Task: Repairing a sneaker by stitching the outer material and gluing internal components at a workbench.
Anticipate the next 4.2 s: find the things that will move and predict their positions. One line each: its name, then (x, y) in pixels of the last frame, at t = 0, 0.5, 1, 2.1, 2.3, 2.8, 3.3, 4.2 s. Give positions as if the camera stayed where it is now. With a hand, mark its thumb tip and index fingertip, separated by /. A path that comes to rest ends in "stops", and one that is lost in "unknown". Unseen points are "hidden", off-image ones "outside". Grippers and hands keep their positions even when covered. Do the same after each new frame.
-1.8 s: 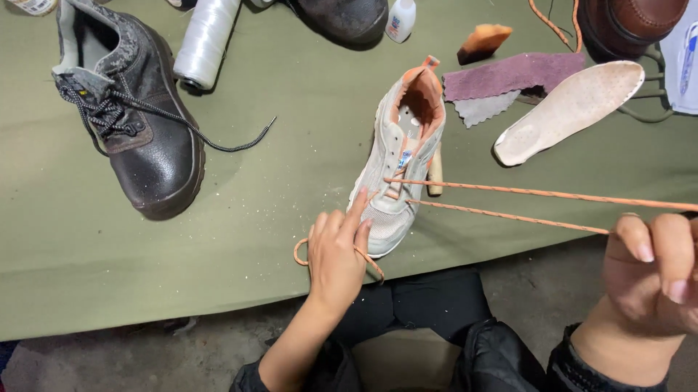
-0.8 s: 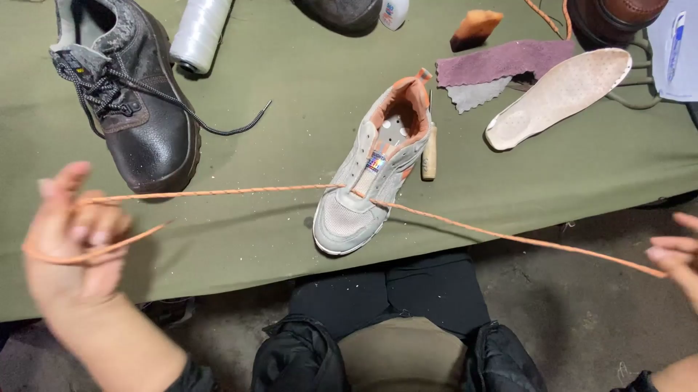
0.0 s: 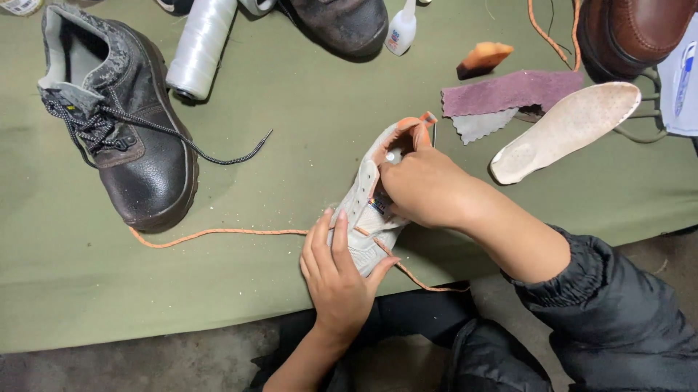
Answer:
grey and orange sneaker: (376, 196) (380, 204) (388, 193) (153, 309) (141, 331) (302, 222) (335, 218) (333, 224)
orange shoelace: (360, 231) (360, 231) (360, 231) outside outside (327, 323) (310, 261) (285, 175)
left hand: (404, 253)/(341, 218) (325, 269)/(313, 221) (329, 251)/(306, 226) outside outside/(37, 387) (235, 284)/(195, 262) (325, 227)/(321, 201) (289, 239)/(284, 201)
right hand: (402, 204)/(406, 194) (331, 296)/(328, 292) (327, 244)/(359, 210) (154, 303)/(132, 282) (145, 320)/(134, 318) (261, 245)/(277, 242) (385, 260)/(373, 212) (338, 300)/(348, 289)

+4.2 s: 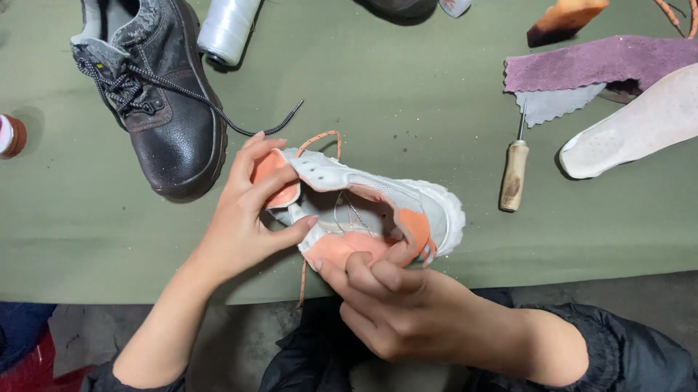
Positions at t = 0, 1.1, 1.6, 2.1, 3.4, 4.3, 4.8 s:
grey and orange sneaker: (360, 207) (357, 238) (378, 207) (385, 175) (379, 183) (371, 185) (360, 169)
orange shoelace: (311, 147) (295, 163) (327, 263) (339, 221) (339, 221) (344, 236) (290, 185)
small white glue bottle: (455, 5) (455, 5) (455, 5) outside (430, 155) (351, 190) hidden
small conical glue cap: hidden hidden hidden outside (494, 87) stops
left hand: (312, 220)/(309, 177) (288, 226)/(278, 211) (284, 218)/(289, 197) (315, 224)/(332, 170) (321, 221)/(322, 183) (312, 207)/(307, 193) (281, 230)/(281, 246)
right hand: (357, 293)/(370, 282) (357, 308)/(314, 307) (486, 50)/(511, 8) outside (441, 184)/(446, 155) (438, 221)/(401, 204) (349, 242)/(331, 246)

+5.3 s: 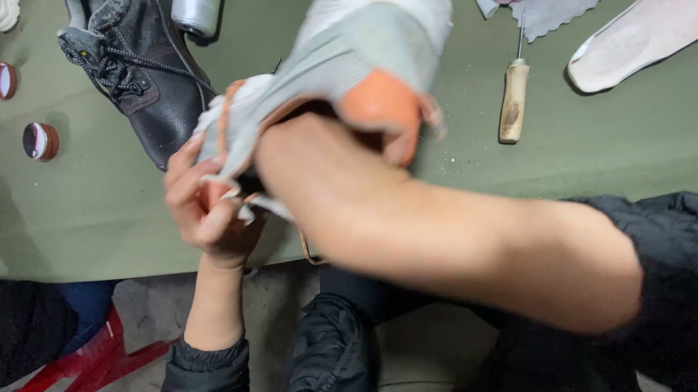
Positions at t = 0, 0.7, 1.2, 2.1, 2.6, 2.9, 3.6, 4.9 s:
grey and orange sneaker: (322, 98) (376, 123) (374, 121) (351, 130) (356, 133) (368, 106) (368, 111) (394, 122)
orange shoelace: (225, 120) (356, 186) (359, 182) (341, 194) (356, 191) (372, 185) (366, 185) (379, 181)
small white glue bottle: hidden (362, 127) (363, 122) hidden hidden hidden hidden (455, 23)
left hand: (228, 191)/(238, 201) (301, 184)/(280, 139) (302, 183)/(280, 127) (295, 201)/(265, 116) (315, 210)/(280, 125) (330, 193)/(293, 123) (325, 193)/(281, 114) (315, 129)/(305, 114)
right hand: (268, 182)/(245, 155) (369, 153)/(379, 148) (366, 149)/(374, 139) (332, 153)/(346, 143) (329, 167)/(341, 154) (323, 154)/(355, 137) (349, 133)/(374, 128) (485, 45)/(465, 20)

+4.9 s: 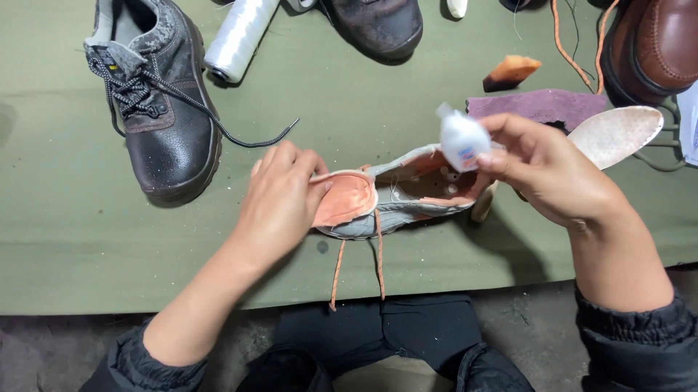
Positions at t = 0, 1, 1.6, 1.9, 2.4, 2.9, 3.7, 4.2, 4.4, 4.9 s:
grey and orange sneaker: (398, 194) (356, 116) (324, 114) (325, 127) (296, 161) (268, 197) (323, 145) (324, 144) (328, 144) (318, 150)
orange shoelace: (378, 240) (327, 214) (313, 234) (315, 248) (323, 275) (317, 254) (309, 228) (308, 220) stops
small white glue bottle: (464, 139) (572, 122) (409, 86) (409, 94) (409, 94) (409, 94) (409, 94) (413, 88) (453, 82) (354, 97)
left hand: (328, 186)/(323, 172) (292, 108)/(300, 102) (238, 134)/(257, 128) (231, 152)/(253, 141) (231, 222)/(212, 196) (188, 239)/(188, 239) (286, 119)/(282, 132) (295, 121)/(292, 130) (289, 132)/(280, 136) (274, 142)/(272, 150)
right hand: (482, 159)/(465, 137) (564, 149)/(556, 132) (402, 110)/(420, 96) (415, 136)/(447, 93) (305, 212)/(370, 123) (280, 258)/(346, 147) (419, 124)/(453, 92) (413, 114)/(425, 101) (451, 107)/(467, 99) (369, 133)/(371, 101)

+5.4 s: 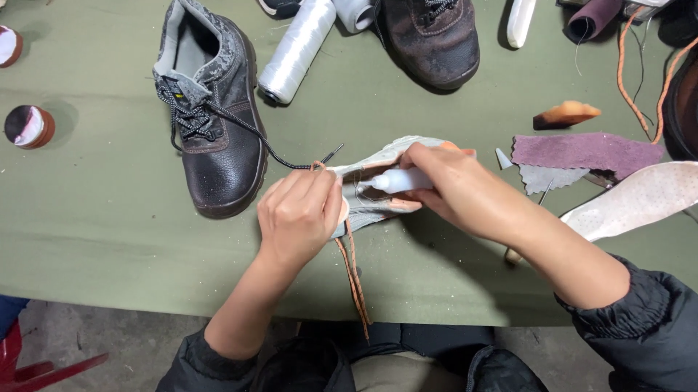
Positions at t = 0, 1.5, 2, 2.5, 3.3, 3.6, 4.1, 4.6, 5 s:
small white glue bottle: (399, 181) (374, 171) (386, 174) (385, 174) (382, 173) (385, 176) (385, 177) (401, 185) (417, 177)
left hand: (332, 178)/(331, 186) (328, 160)/(326, 163) (333, 168)/(332, 169) (331, 160)/(329, 164) (332, 162)/(331, 165) (333, 164)/(332, 166) (334, 161)/(333, 165) (344, 160)/(344, 167) (335, 144)/(345, 137)
right hand: (412, 193)/(406, 170) (397, 184)/(400, 172) (398, 192)/(404, 177) (398, 192)/(404, 174) (401, 188)/(402, 171) (405, 191)/(406, 173) (403, 192)/(402, 171) (407, 198)/(410, 174) (420, 195)/(426, 172)

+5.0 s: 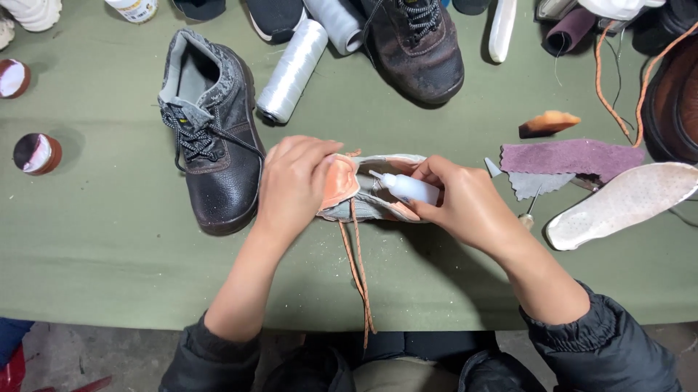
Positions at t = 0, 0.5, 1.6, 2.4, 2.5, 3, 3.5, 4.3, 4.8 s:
grey and orange sneaker: (373, 188) (381, 184) (375, 203) (363, 188) (365, 188) (365, 187) (365, 178) (384, 202) (402, 185)
orange shoelace: (353, 242) (368, 285) (357, 300) (347, 285) (347, 285) (347, 285) (336, 289) (322, 278) (326, 284)
small white glue bottle: (409, 188) (496, 135) (469, 190) (461, 196) (449, 196) (463, 150) (471, 158) (466, 180) (441, 196)
left hand: (330, 159)/(340, 152) (381, 213)/(377, 199) (340, 209)/(336, 205) (323, 190)/(321, 190) (328, 188)/(323, 187) (337, 201)/(324, 199) (324, 178)/(325, 184) (333, 188)/(309, 177) (365, 155)/(354, 161)
right hand: (414, 205)/(418, 182) (488, 154)/(504, 134) (471, 208)/(484, 183) (461, 213)/(477, 185) (449, 214)/(464, 185) (455, 171)/(478, 148) (465, 165)/(478, 148) (464, 198)/(481, 171) (445, 218)/(447, 187)

